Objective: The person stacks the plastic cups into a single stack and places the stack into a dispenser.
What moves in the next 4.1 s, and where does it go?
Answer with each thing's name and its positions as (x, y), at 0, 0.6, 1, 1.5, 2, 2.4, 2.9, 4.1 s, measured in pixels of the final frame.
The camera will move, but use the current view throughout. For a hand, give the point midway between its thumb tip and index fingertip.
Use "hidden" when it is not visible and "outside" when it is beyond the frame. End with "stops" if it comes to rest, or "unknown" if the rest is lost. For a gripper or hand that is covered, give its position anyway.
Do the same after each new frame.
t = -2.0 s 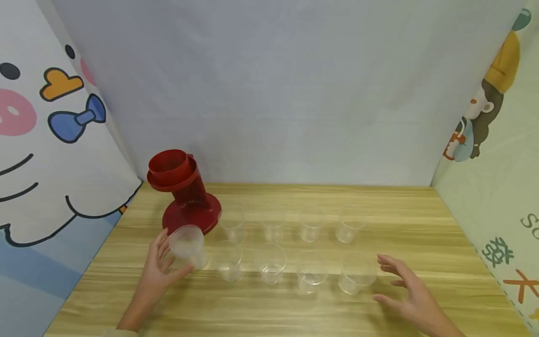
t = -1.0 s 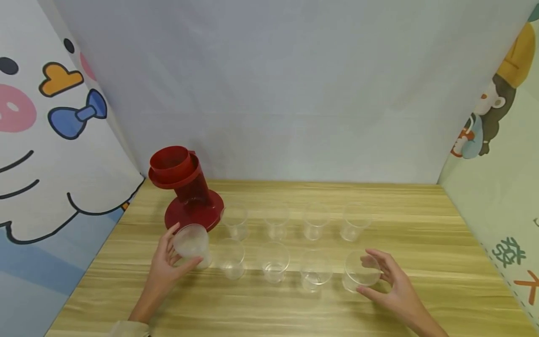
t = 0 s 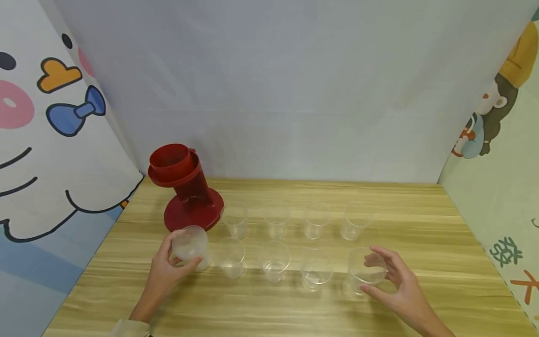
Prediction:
clear plastic cup: (365, 270) (366, 267) (364, 266) (356, 261) (341, 259) (331, 257) (317, 257) (285, 251)
right hand: (358, 261) (357, 259) (356, 257) (350, 253) (336, 250) (326, 249) (311, 247) (281, 241)

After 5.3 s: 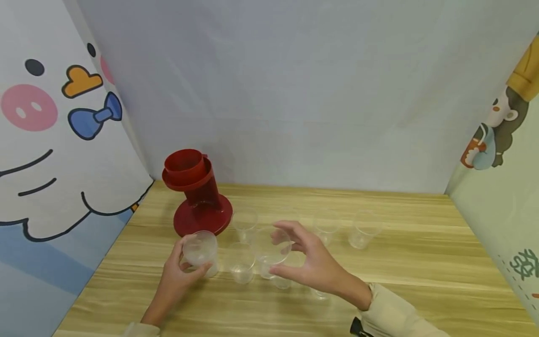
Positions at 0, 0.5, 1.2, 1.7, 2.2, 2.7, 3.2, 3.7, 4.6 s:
clear plastic cup: (271, 250) (259, 248) (243, 246) (234, 243) (225, 239) (216, 232) (205, 229) (197, 230) (194, 234)
right hand: (268, 241) (258, 241) (242, 238) (234, 236) (225, 233) (218, 224) (208, 222) (200, 222) (194, 224)

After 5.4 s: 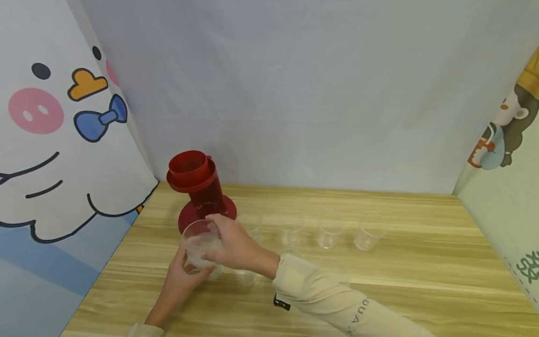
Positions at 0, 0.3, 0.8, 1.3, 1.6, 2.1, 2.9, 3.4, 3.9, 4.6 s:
right hand: (205, 232) (206, 234) (206, 242) (208, 242) (210, 241) (214, 244) (244, 243) (258, 248) (273, 252) (292, 258)

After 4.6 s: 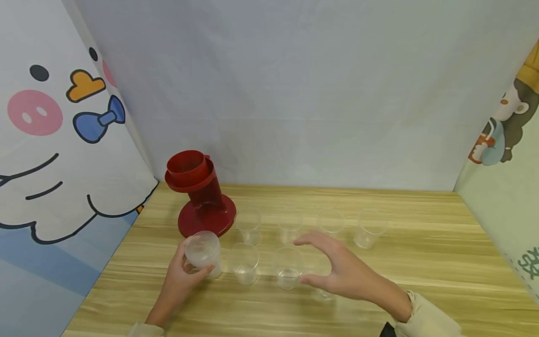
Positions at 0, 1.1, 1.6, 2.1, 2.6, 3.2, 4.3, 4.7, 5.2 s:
clear plastic cup: (327, 288) (327, 288) (332, 275) (330, 275) (330, 274) (331, 271) (324, 268) (320, 265) (314, 265)
right hand: (291, 256) (318, 265) (322, 267) (321, 266) (322, 266) (322, 264) (318, 259) (314, 258) (308, 258)

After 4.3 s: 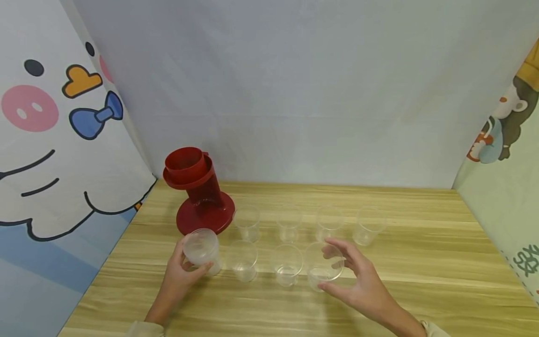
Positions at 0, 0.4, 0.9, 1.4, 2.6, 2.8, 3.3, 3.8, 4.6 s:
clear plastic cup: (323, 265) (319, 264) (314, 263) (305, 260) (280, 253) (275, 252) (264, 251) (256, 249) (241, 244)
right hand: (316, 256) (312, 255) (306, 255) (299, 253) (276, 245) (271, 244) (260, 245) (254, 241) (240, 237)

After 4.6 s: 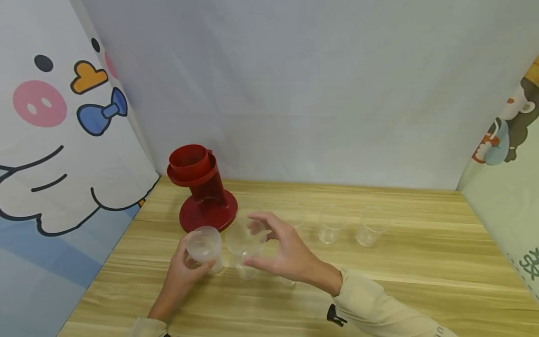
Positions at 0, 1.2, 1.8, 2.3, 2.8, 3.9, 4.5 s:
clear plastic cup: (245, 242) (225, 232) (212, 224) (204, 223) (196, 229) (202, 239) (204, 243)
right hand: (244, 234) (224, 224) (214, 218) (204, 216) (196, 222) (204, 228) (207, 235)

